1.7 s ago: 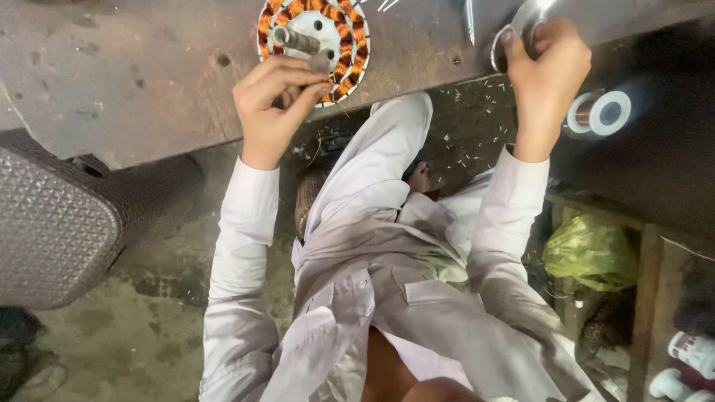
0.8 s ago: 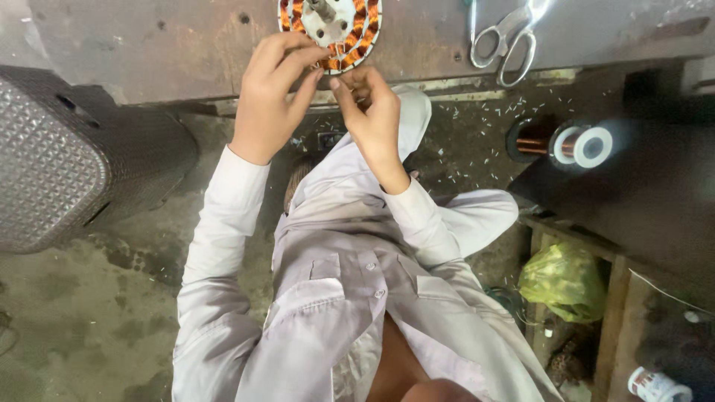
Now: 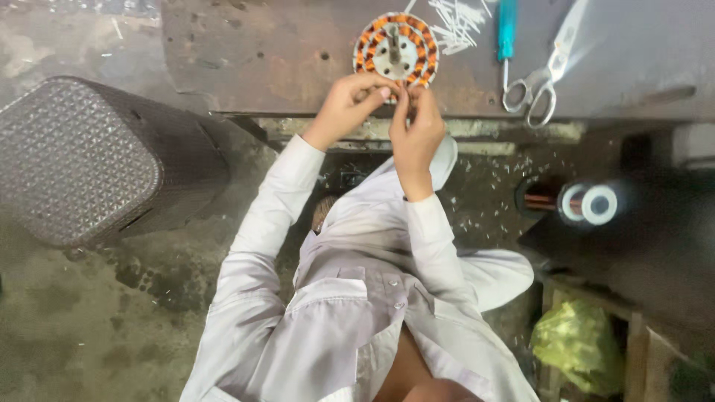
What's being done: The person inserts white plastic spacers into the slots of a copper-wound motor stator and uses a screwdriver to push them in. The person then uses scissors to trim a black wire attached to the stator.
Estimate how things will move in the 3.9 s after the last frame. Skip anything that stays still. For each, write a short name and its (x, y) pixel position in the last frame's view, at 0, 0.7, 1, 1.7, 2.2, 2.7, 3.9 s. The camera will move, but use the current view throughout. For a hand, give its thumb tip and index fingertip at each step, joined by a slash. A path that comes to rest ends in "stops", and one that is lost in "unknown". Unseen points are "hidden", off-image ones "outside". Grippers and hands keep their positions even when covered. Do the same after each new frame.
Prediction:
left hand: (390, 93)/(399, 87) (392, 92)/(396, 82) (395, 92)/(397, 82) (385, 89)/(384, 79) (371, 107)/(384, 99) (372, 110)/(386, 102) (377, 96)/(378, 82)
right hand: (403, 92)/(405, 93) (404, 87)/(409, 87) (410, 86)/(412, 82) (378, 112)/(388, 115) (407, 101)/(411, 106) (394, 106)/(393, 108) (431, 126)/(431, 122)

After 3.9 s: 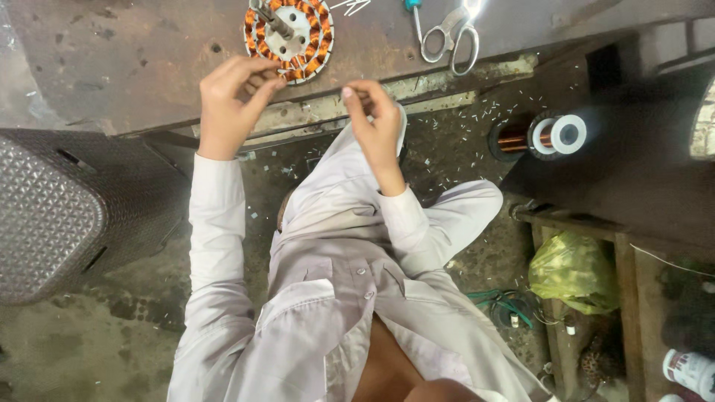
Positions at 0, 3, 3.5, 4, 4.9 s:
copper-wound motor stator: (288, 36) hidden hidden hidden outside
left hand: (276, 74)/(271, 59) (631, 3)/(602, 11) outside/(622, 5) outside outside

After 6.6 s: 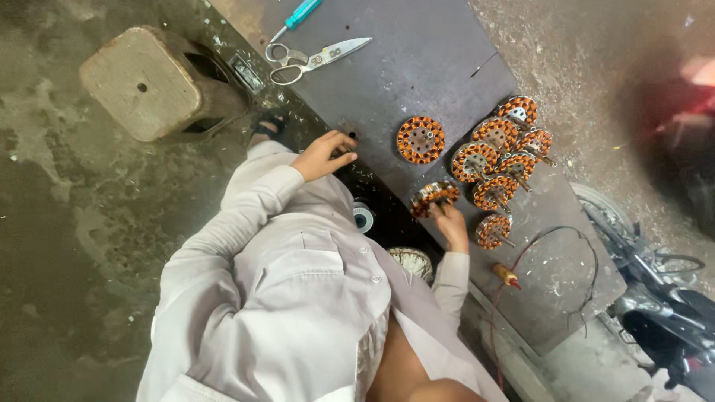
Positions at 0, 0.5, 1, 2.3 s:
copper-wound motor stator: (433, 199) (340, 56) (343, 35) (302, 237)
key with dark fob: outside outside hidden (269, 316)
left hand: (355, 157)/(355, 145) (280, 22)/(279, 14) unknown
right hand: (430, 200)/(433, 208) (347, 79)/(359, 94) (344, 68)/(367, 83) (249, 323)/(269, 331)

